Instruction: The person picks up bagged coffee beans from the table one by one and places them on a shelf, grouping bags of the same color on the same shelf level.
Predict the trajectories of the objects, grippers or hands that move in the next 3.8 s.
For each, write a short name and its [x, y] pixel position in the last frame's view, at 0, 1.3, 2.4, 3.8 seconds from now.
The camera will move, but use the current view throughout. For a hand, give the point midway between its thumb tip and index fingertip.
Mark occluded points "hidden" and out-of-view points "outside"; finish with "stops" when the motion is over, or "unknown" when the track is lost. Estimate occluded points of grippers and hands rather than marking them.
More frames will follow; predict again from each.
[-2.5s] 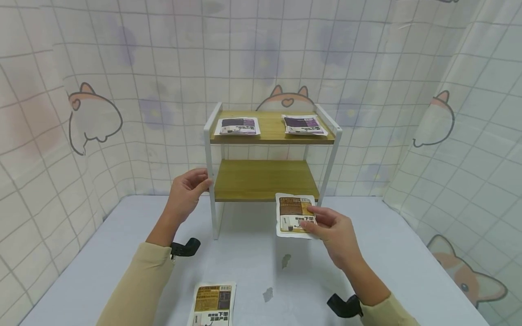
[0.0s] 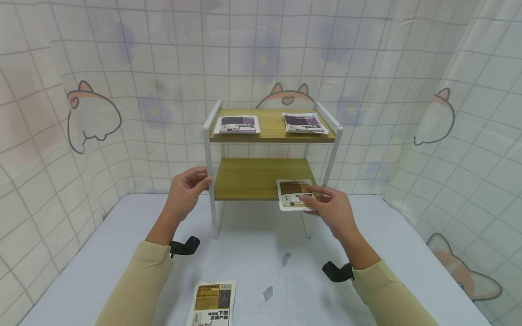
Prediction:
yellow and white coffee bean bag: [295, 195] [297, 193] [296, 187] [294, 182]

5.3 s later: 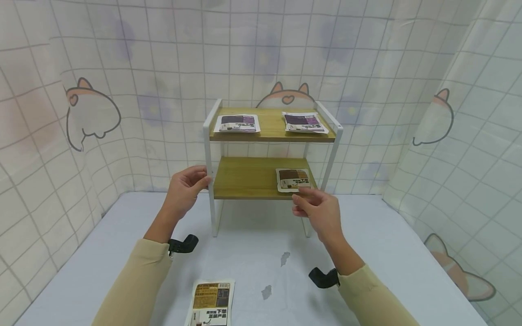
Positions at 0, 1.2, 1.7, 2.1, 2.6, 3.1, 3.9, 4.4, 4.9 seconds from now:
right hand: [293, 192] [268, 232] [251, 256] [238, 275] [228, 292] [219, 297] stops

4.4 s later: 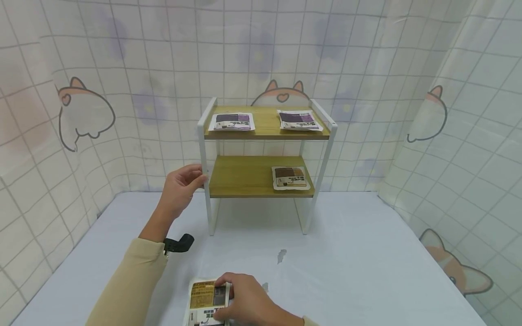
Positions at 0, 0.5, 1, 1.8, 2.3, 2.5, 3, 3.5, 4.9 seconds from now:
yellow and white coffee bean bag: [207, 305] [207, 305] [207, 305] [209, 302] [211, 300] [212, 300] [213, 296] [214, 291] [221, 265]
right hand: [214, 296] [215, 296] [216, 296] [217, 295] [221, 297] [220, 297] [221, 294] [222, 287] [230, 262]

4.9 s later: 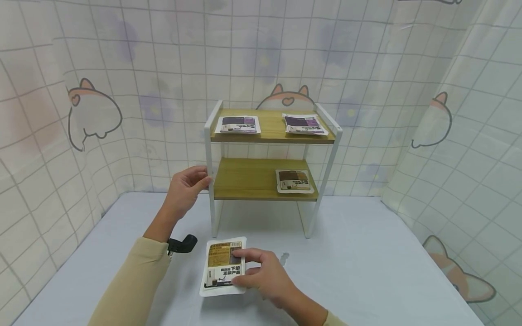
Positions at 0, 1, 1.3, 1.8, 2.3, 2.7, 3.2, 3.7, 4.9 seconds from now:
yellow and white coffee bean bag: [224, 266] [226, 248] [227, 244] [228, 235] [231, 224] [232, 218] [233, 213] [234, 205] [236, 200]
right hand: [233, 263] [235, 247] [237, 242] [239, 235] [241, 225] [243, 218] [244, 212] [244, 206] [243, 203]

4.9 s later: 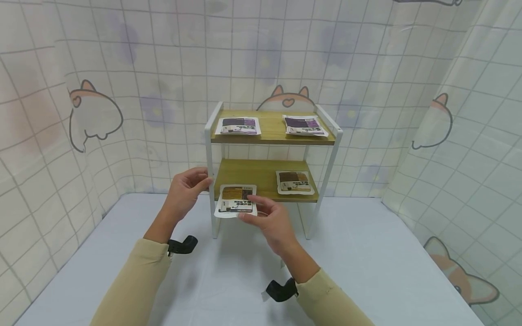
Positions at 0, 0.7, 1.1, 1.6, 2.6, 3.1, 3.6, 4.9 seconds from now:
yellow and white coffee bean bag: [237, 201] [236, 198] [236, 197] [237, 194] [238, 187] [239, 186] [239, 184] [240, 181]
right hand: [243, 205] [242, 205] [242, 203] [242, 200] [244, 195] [243, 193] stops

